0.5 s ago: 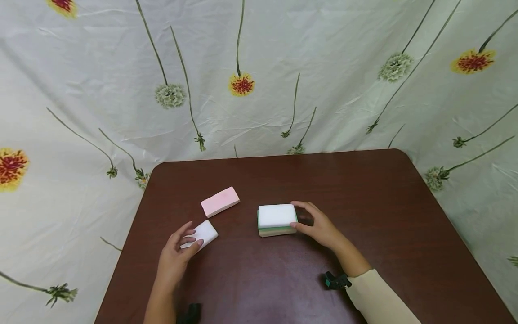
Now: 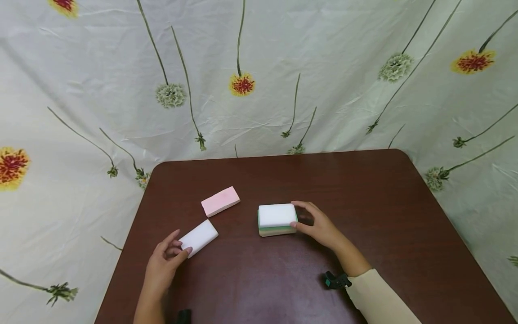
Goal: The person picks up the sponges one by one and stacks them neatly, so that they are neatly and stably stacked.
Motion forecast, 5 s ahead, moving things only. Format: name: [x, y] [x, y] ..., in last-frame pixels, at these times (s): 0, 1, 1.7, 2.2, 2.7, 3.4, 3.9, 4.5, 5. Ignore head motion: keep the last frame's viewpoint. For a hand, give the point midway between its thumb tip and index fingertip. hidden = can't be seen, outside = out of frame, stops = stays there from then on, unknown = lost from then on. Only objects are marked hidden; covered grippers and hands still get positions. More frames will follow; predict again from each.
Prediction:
white sponge: [198, 238] [199, 238] [199, 238] [196, 234] [198, 228] [225, 220] [240, 214] [257, 209] [265, 210]
left hand: [176, 237] [176, 246] [176, 247] [173, 243] [175, 234] [202, 227] [216, 220] [232, 214] [241, 213]

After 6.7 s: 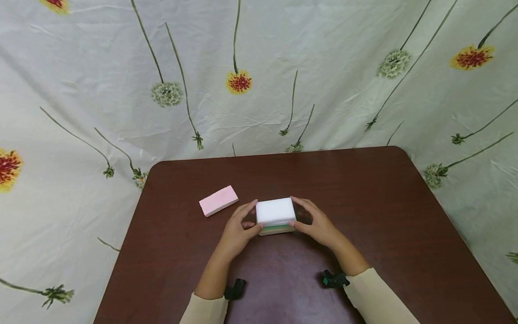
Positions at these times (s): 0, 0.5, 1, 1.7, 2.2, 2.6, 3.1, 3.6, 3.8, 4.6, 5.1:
left hand: [251, 212] [251, 211] [251, 213] [251, 211] [245, 208] [232, 202] [213, 200] [202, 201] [198, 202] [195, 207] [196, 208]

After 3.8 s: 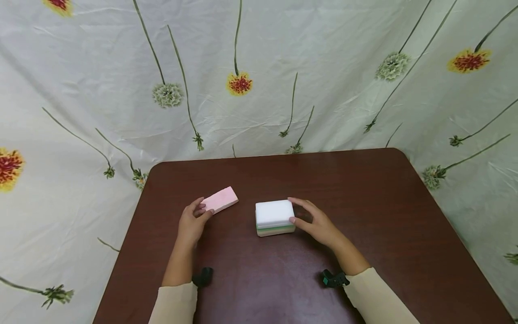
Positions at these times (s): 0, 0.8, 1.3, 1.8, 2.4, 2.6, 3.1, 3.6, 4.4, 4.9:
pink sponge: [219, 202] [219, 201] [219, 202] [219, 202] [222, 203] [222, 202] [221, 199] [230, 196] [248, 200] [262, 205]
left hand: [198, 203] [195, 207] [195, 209] [196, 210] [199, 209] [199, 209] [198, 207] [204, 205] [221, 208] [234, 211]

